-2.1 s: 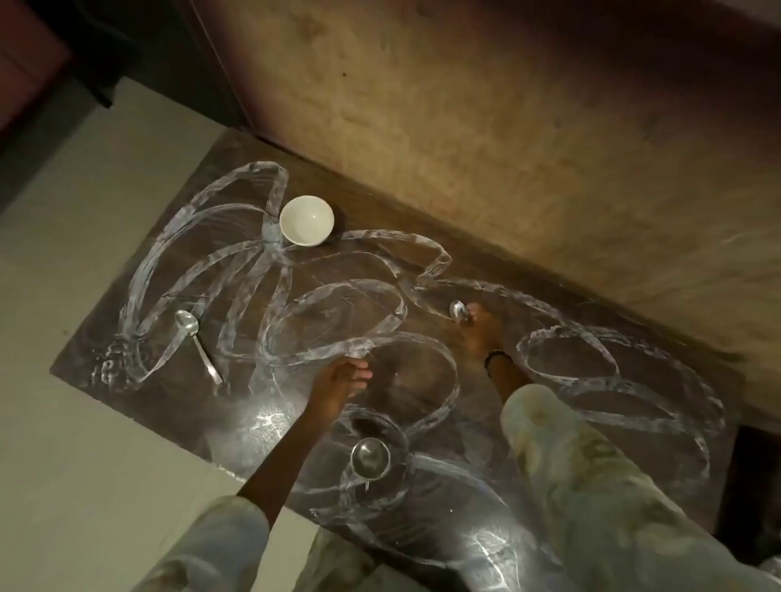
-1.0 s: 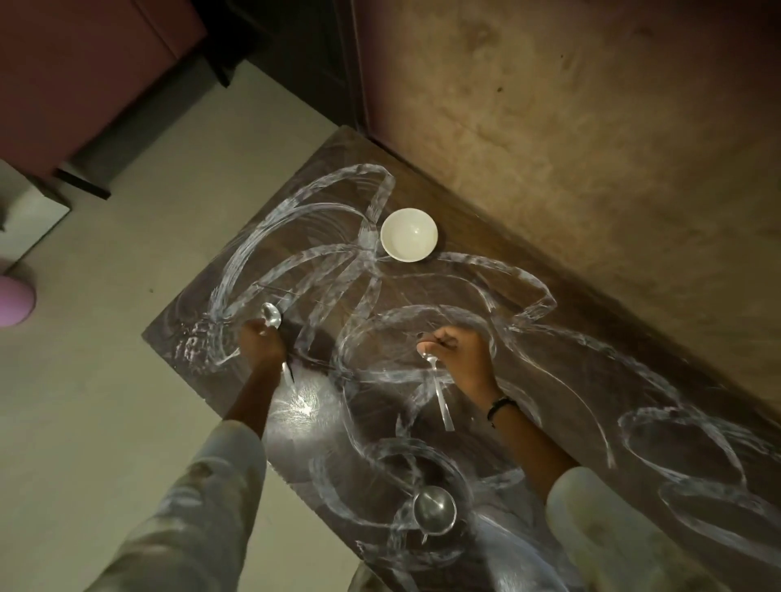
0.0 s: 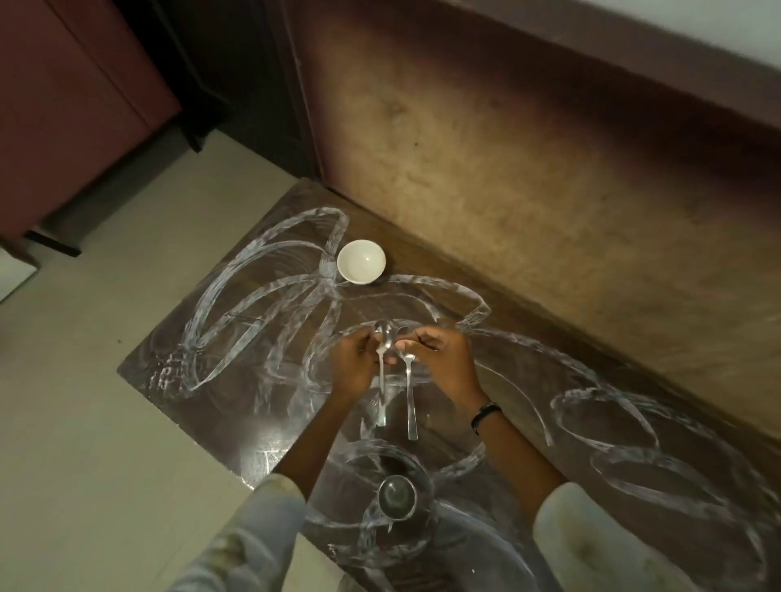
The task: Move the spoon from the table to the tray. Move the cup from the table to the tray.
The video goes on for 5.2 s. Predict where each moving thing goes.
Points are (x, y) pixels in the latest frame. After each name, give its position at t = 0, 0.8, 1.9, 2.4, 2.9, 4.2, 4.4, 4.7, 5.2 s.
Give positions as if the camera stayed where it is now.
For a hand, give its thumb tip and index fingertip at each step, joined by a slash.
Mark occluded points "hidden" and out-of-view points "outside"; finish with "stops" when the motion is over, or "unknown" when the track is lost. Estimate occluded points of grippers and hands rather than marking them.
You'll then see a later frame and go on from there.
steel spoon: (410, 388) outside outside outside outside outside stops
steel spoon: (382, 370) outside outside outside outside outside stops
small steel cup: hidden (608, 545) (608, 545) (608, 545) (608, 545) (608, 545) (608, 545) (608, 545) (599, 560)
left hand: (381, 334)/(388, 344) outside outside outside outside outside outside (604, 586)/(599, 558) outside
right hand: (400, 343)/(400, 343) outside/(739, 585) outside outside outside outside outside outside outside

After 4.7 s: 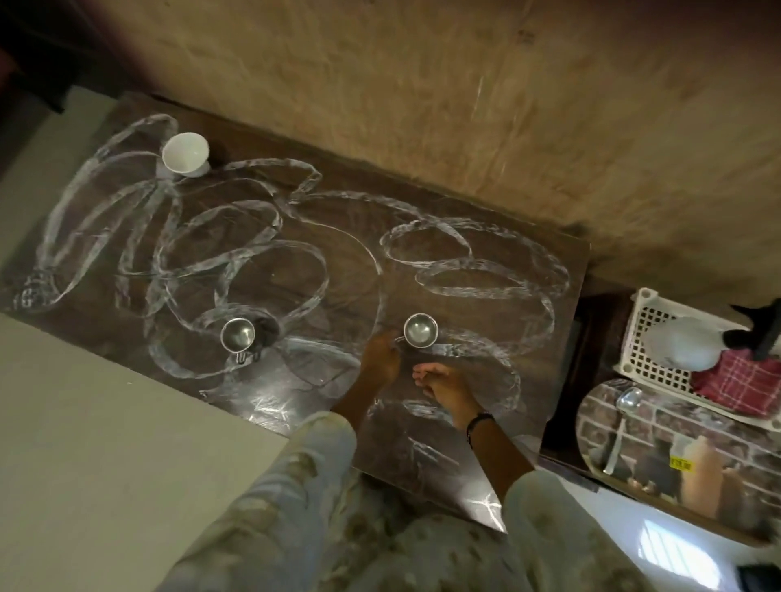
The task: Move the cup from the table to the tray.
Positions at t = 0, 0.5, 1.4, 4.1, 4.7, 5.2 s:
small steel cup: (238, 334) (238, 334) (235, 334) (668, 424) (680, 426) (680, 426)
small steel cup: (420, 330) (408, 341) (306, 317) (741, 451) stops
left hand: (395, 348)/(399, 333) (401, 373)/(408, 376) (245, 360)/(250, 361) (675, 455)/(665, 451) (637, 432)/(649, 436) (435, 320)/(440, 318)
right hand: (424, 379)/(416, 374) (410, 371)/(403, 370) (302, 337)/(310, 354) (730, 483)/(721, 478) (684, 458)/(682, 453) (483, 331)/(478, 332)

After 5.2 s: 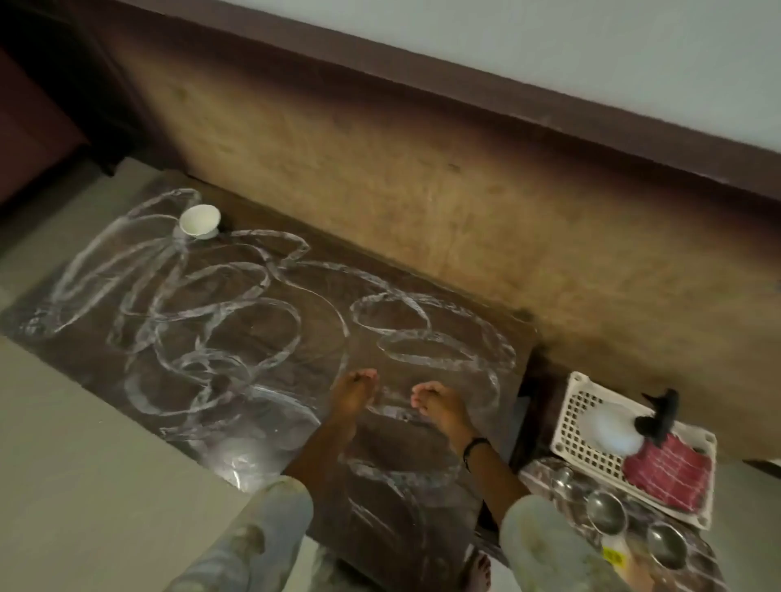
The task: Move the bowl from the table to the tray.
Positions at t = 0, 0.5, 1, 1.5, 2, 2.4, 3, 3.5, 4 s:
white bowl: (200, 221) (200, 221) (202, 221) (231, 253) (324, 333) (416, 396) outside (634, 586) (632, 584)
left hand: (376, 380)/(379, 378) (227, 287)/(233, 281) (208, 253)/(217, 243) (244, 290)/(242, 270) (286, 338)/(285, 322) (396, 386)/(394, 393) outside/(607, 572) (618, 582)/(603, 563) (632, 491)/(610, 460)
right hand: (419, 395)/(412, 395) (272, 288)/(265, 284) (251, 264)/(246, 263) (261, 278)/(259, 277) (333, 343)/(340, 329) (430, 411)/(435, 390) outside outside/(650, 583) (717, 512)/(719, 493)

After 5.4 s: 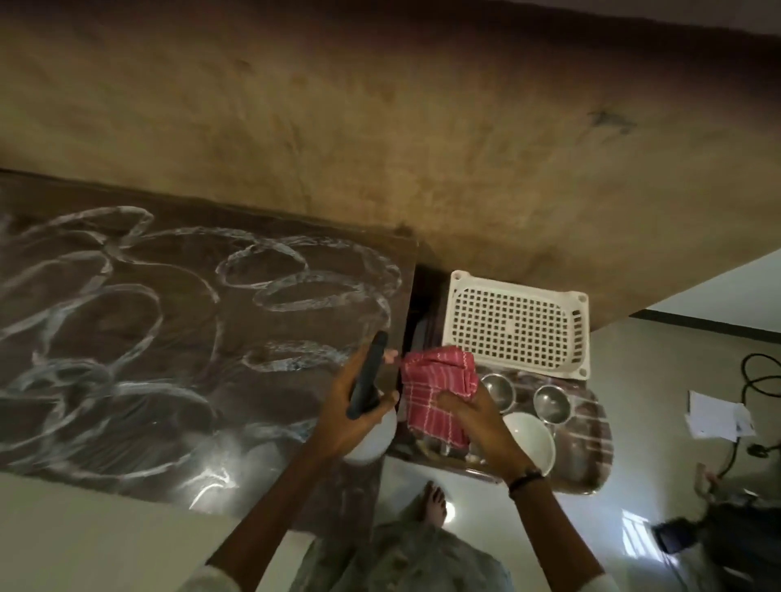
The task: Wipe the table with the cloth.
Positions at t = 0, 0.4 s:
white spray bottle with black nozzle: (366, 417) (257, 552)
red checked cloth: (438, 391) (379, 474)
left hand: (395, 399)/(387, 358) (298, 537)/(305, 509)
right hand: (435, 394)/(439, 372) (375, 473)/(381, 457)

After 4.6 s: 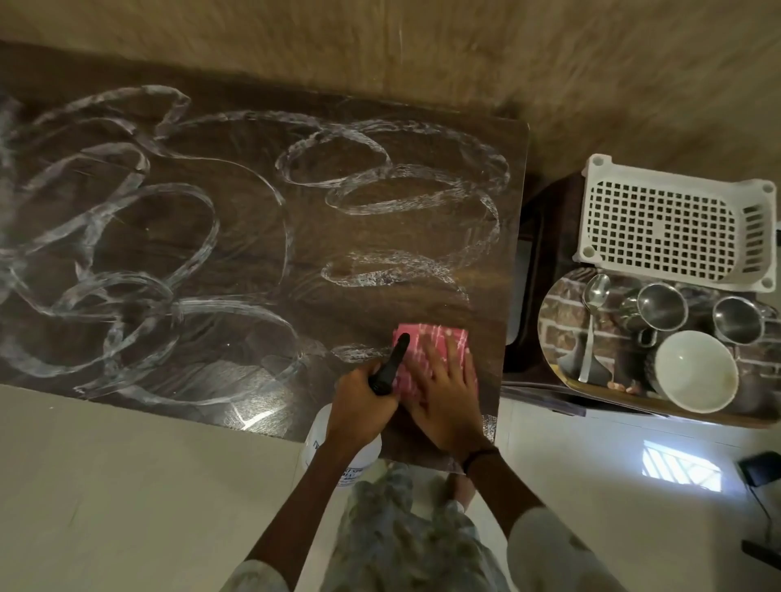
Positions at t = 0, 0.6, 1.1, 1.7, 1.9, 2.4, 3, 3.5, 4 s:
white spray bottle with black nozzle: (349, 430) (353, 409) (373, 379) (417, 349) (410, 356) (391, 349) (369, 308) (379, 275) (413, 258)
red checked cloth: (430, 358) (428, 338) (455, 307) (477, 338) (479, 332) (462, 258) (461, 238) (482, 233) (487, 247)
left hand: (396, 390)/(396, 390) (400, 369)/(399, 370) (413, 342)/(419, 337) (465, 325)/(471, 321) (461, 314)/(455, 318) (419, 299)/(422, 295) (405, 267)/(409, 261) (417, 239)/(426, 230) (467, 230)/(464, 232)
right hand: (404, 390)/(410, 348) (401, 366)/(409, 327) (424, 333)/(431, 298) (450, 369)/(453, 336) (451, 362)/(459, 320) (431, 282)/(440, 246) (428, 259)/(443, 223) (449, 251)/(467, 222) (457, 273)/(468, 239)

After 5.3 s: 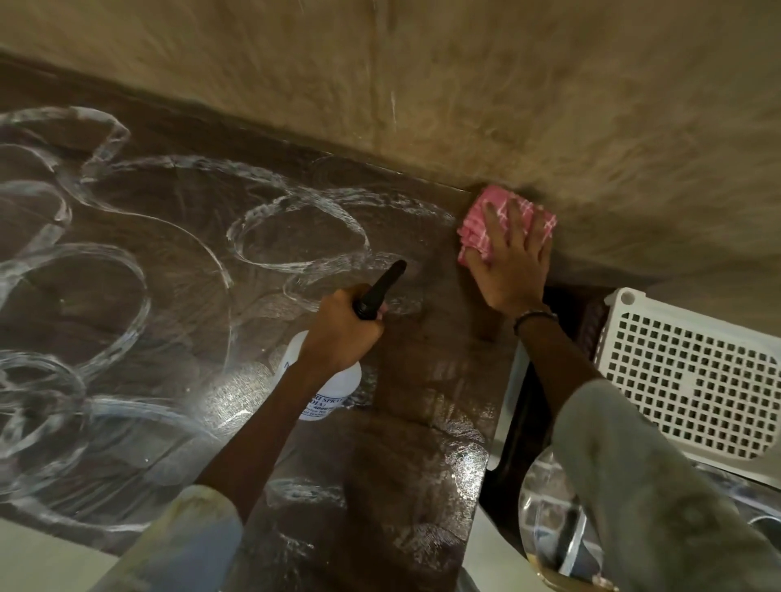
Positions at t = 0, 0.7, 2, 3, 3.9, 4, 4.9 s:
white spray bottle with black nozzle: (327, 363) (296, 357) (253, 335) (230, 350) (238, 414) (244, 435) (217, 452)
red checked cloth: (506, 228) (456, 223) (369, 241) (343, 180) (424, 266) (423, 281) (351, 346)
left hand: (373, 319)/(383, 312) (345, 311)/(354, 305) (299, 283)/(308, 273) (273, 293)/(288, 294) (315, 360)/(318, 352) (316, 379)/(320, 376) (276, 389)/(274, 389)
right hand: (463, 249)/(488, 207) (418, 248)/(433, 202) (341, 276)/(342, 229) (307, 201)/(319, 158) (391, 290)/(407, 246) (391, 309)/(404, 262) (327, 382)/(323, 336)

